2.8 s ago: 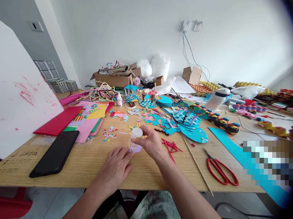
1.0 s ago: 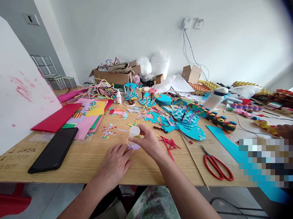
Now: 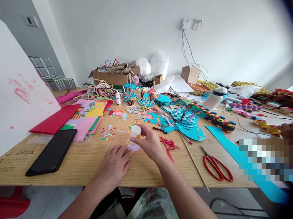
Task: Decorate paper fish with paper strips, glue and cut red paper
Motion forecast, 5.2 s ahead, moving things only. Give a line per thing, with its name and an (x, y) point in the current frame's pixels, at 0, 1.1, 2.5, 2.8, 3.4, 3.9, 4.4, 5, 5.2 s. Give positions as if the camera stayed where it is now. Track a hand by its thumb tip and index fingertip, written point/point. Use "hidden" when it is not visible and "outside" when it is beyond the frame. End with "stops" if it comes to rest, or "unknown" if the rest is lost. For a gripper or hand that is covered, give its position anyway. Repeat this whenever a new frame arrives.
right hand: (130, 139)/(132, 131) (128, 137)/(135, 135) (127, 137)/(134, 135) (127, 140)/(135, 137) (129, 138)/(137, 135) (129, 135)/(133, 130) (129, 137)/(133, 133) (128, 140)/(134, 136) (128, 140)/(134, 136)

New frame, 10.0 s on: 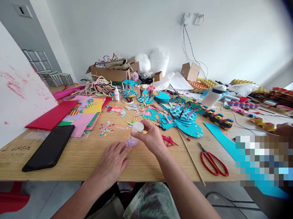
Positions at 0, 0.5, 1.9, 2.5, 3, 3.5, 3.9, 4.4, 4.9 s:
small translucent glue bottle: (137, 130) (132, 130) (133, 130) (130, 130) (127, 131) (136, 133) (135, 132) (136, 133) (132, 133)
right hand: (131, 134)/(137, 130) (127, 134)/(132, 131) (127, 132)/(134, 131) (125, 133)/(131, 131) (123, 135)/(129, 131) (130, 137)/(135, 133) stops

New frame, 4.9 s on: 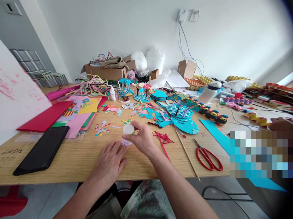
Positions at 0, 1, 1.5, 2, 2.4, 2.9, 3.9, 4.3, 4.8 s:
small translucent glue bottle: (128, 132) (131, 129) (131, 129) (127, 128) (127, 128) (130, 127) (131, 127) (130, 127) (131, 130)
right hand: (123, 136)/(130, 133) (125, 134)/(132, 131) (126, 133)/(132, 130) (121, 132)/(129, 129) (123, 132)/(129, 129) (125, 130)/(132, 129) (125, 130)/(132, 128) (125, 131)/(132, 129) (126, 134)/(133, 132)

